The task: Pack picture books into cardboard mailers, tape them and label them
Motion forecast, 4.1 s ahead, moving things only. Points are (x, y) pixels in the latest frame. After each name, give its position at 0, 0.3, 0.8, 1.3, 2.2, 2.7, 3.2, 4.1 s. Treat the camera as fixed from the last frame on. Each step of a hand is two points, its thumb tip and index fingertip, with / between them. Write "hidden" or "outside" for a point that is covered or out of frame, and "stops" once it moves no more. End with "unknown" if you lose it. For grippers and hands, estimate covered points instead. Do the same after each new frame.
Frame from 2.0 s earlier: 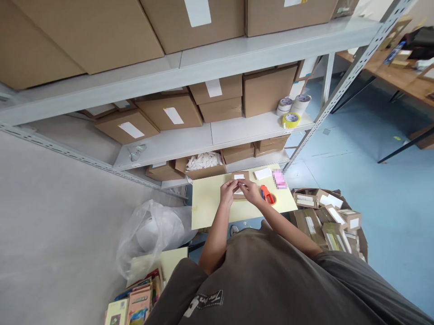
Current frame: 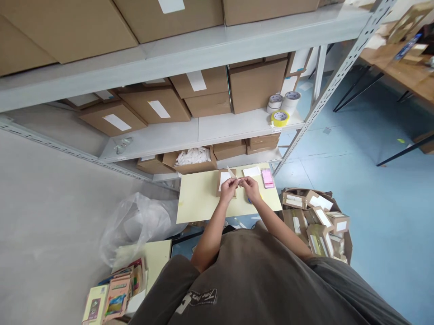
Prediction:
white adhesive label: (236, 179) (241, 177) (216, 173) (208, 177) (215, 175) (229, 185) stops
white label backing paper: hidden (228, 177) (180, 176) (169, 160) hidden hidden hidden hidden
left hand: (240, 181)/(237, 182) (226, 182)/(222, 183) (179, 178)/(178, 178) (172, 160)/(171, 159) (209, 178)/(210, 179) (225, 187)/(226, 188) (225, 188)/(223, 184) (228, 193)/(227, 182)
right hand: (241, 179)/(241, 182) (248, 174)/(250, 178) (221, 170)/(226, 173) (212, 174)/(217, 178) (217, 184)/(221, 184) (234, 191)/(235, 194) (236, 192)/(235, 195) (232, 188)/(237, 183)

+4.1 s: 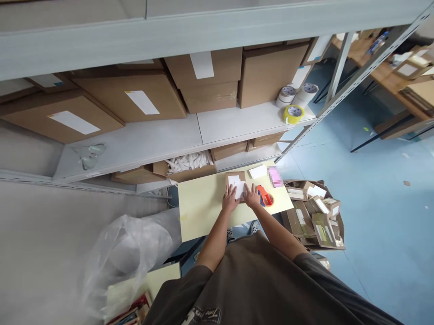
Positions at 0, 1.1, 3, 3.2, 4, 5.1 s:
small taped cardboard parcel: (236, 186) (222, 194) (319, 199) (307, 194) (298, 167) (298, 167)
left hand: (240, 198)/(236, 186) (217, 197)/(209, 189) unknown
right hand: (243, 192)/(247, 185) (224, 208)/(227, 197) (383, 236)/(380, 229) (386, 231)/(385, 225) (322, 195)/(322, 187) (265, 195)/(265, 193)

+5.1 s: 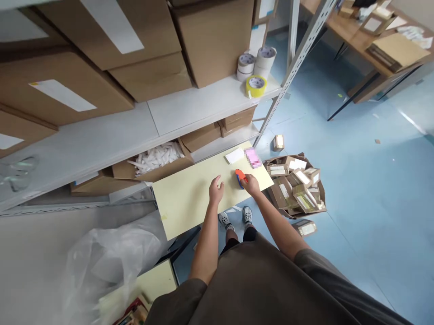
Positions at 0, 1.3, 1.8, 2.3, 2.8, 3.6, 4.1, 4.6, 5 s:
orange and blue tape dispenser: (241, 179) (234, 174) (221, 176) (214, 162) (212, 120) (209, 105) stops
left hand: (222, 182)/(221, 176) (218, 173)/(218, 165) (200, 174)/(201, 174) (178, 167)/(186, 162) (186, 147)/(160, 139) (179, 163)/(174, 155) (178, 213)/(172, 206) (154, 277)/(144, 272) outside
right hand: (243, 180)/(243, 177) (239, 187)/(240, 181) (219, 188)/(225, 177) (214, 173)/(218, 163) (217, 127)/(213, 118) (204, 125)/(199, 116) (197, 177)/(190, 174) (162, 244)/(152, 240) outside

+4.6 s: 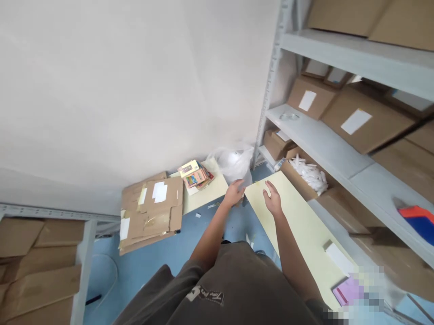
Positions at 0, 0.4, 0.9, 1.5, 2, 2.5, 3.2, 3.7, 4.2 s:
small peach picture book: (195, 179) (195, 179) (194, 181) (188, 183) (216, 173) (286, 208) (312, 198) (321, 193) (330, 203)
left hand: (244, 188)/(247, 181) (194, 178)/(195, 173) (188, 181)/(186, 182) (180, 182)/(180, 186) (205, 174)/(207, 172) (276, 203)/(276, 195) (303, 196)/(302, 190) (315, 195)/(322, 192) (323, 199)/(328, 191)
right hand: (264, 190)/(264, 181) (211, 174)/(211, 167) (201, 181)/(200, 173) (195, 181)/(197, 175) (220, 176)/(224, 174) (300, 218)/(300, 213) (314, 209)/(316, 206) (317, 202)/(322, 199) (327, 209)/(335, 203)

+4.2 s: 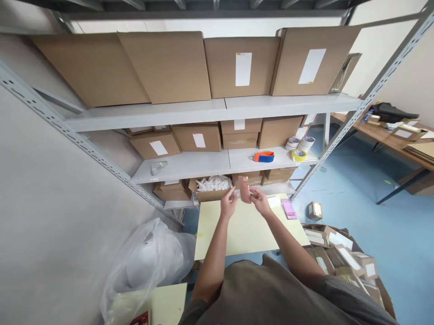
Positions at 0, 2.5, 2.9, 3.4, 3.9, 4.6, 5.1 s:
orange and blue tape dispenser: (264, 157) (264, 157) (264, 157) (261, 155) (265, 178) (272, 219) (277, 220)
small peach picture book: (244, 190) (209, 210) stops
right hand: (247, 197)/(245, 189) (243, 205)/(244, 201) (270, 178)/(269, 174) (265, 158)/(263, 154) (267, 184)/(266, 178) (271, 221)/(271, 220) (268, 218)/(265, 214)

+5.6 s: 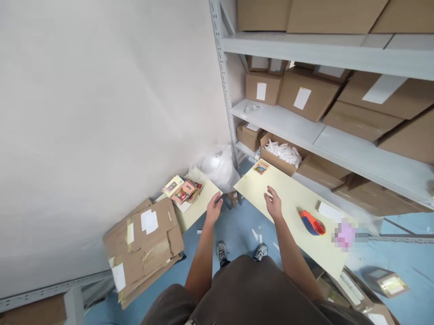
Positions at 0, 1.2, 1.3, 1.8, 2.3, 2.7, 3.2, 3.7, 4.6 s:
large translucent plastic bag of foam wrap: (217, 169) (217, 169) (217, 169) (215, 164) (215, 162) (216, 164) (216, 167) (211, 162) (211, 162)
white foam wrap sheet: hidden hidden hidden hidden hidden hidden hidden (216, 155) (268, 165)
left hand: (223, 198)/(221, 192) (215, 176)/(212, 170) (216, 176)/(213, 169) (220, 179)/(222, 179) (205, 170)/(203, 167) (219, 174)/(222, 175) (215, 177)/(219, 175) (208, 165)/(203, 155) (268, 172)/(265, 175)
right hand: (265, 193)/(266, 186) (221, 168)/(221, 163) (221, 168)/(221, 162) (221, 168)/(229, 164) (228, 163)/(234, 156) (219, 172)/(219, 170) (224, 169)/(223, 168) (214, 155)/(213, 155) (270, 179)/(276, 175)

